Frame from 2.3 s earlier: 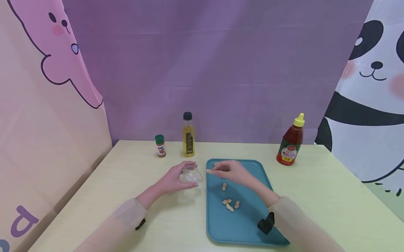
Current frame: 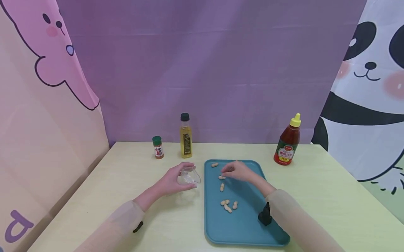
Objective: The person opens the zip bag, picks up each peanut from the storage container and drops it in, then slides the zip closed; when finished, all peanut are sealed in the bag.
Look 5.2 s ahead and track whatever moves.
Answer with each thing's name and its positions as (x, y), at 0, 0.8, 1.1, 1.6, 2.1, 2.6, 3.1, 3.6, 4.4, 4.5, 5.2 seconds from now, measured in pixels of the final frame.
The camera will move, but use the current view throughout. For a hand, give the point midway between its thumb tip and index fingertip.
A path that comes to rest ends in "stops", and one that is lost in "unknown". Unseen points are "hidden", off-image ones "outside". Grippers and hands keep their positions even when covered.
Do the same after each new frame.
peanut in shell: (222, 177) (222, 180) (224, 178) (219, 173) (204, 175) (194, 178) hidden hidden hidden hidden hidden
peanut in shell: (215, 165) (215, 165) (215, 165) (215, 165) (215, 165) (215, 165) (215, 165) (215, 165) (215, 165) (215, 166) (217, 173)
right hand: (229, 171) (229, 177) (231, 176) (226, 172) (211, 174) (203, 176) (204, 176) (210, 167) (220, 161) (220, 161) (223, 169)

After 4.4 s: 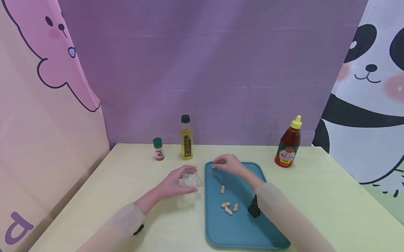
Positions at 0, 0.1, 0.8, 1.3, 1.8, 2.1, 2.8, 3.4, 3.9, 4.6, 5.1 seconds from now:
peanut in shell: (215, 167) (216, 168) (217, 175) (218, 176) (217, 177) (219, 177) (216, 177) (202, 179) (196, 181) hidden hidden
right hand: (221, 163) (221, 163) (224, 171) (226, 171) (226, 175) (227, 175) (223, 177) (210, 177) (205, 179) (211, 176) (224, 177)

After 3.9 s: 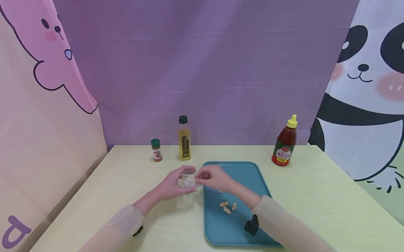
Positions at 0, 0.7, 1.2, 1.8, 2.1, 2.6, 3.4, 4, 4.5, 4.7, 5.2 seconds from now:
peanut in shell: (221, 191) (221, 191) (221, 191) (221, 190) (222, 191) (222, 191) (212, 178) (199, 178) (195, 179) (195, 180) hidden
right hand: (203, 179) (209, 176) (222, 177) (227, 185) (229, 187) (231, 189) (220, 178) (207, 177) (204, 177) (204, 177) (210, 177)

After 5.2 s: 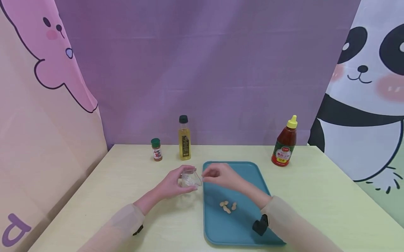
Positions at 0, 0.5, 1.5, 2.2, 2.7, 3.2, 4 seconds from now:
peanut in shell: (234, 206) (234, 206) (234, 208) (235, 210) (236, 206) (229, 193) (205, 181)
right hand: (210, 177) (224, 184) (240, 202) (242, 205) (244, 204) (237, 192) (213, 181)

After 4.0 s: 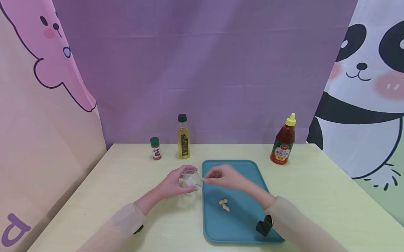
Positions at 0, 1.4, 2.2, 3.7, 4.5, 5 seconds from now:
peanut in shell: (226, 208) (226, 208) (226, 208) (225, 212) (224, 199) (212, 185)
right hand: (212, 180) (206, 175) (224, 189) (231, 208) (232, 197) (218, 184)

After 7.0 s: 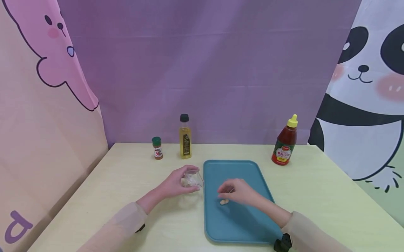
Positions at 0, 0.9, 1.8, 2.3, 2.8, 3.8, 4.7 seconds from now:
clear plastic zip bag: (192, 180) (192, 180) (192, 180) (192, 180) (190, 179) (191, 178) (186, 173)
peanut in shell: (224, 202) (224, 206) (221, 194) (208, 181) (196, 176) hidden hidden
right hand: (225, 192) (231, 202) (227, 192) (216, 181) (205, 176) (207, 184) (202, 168)

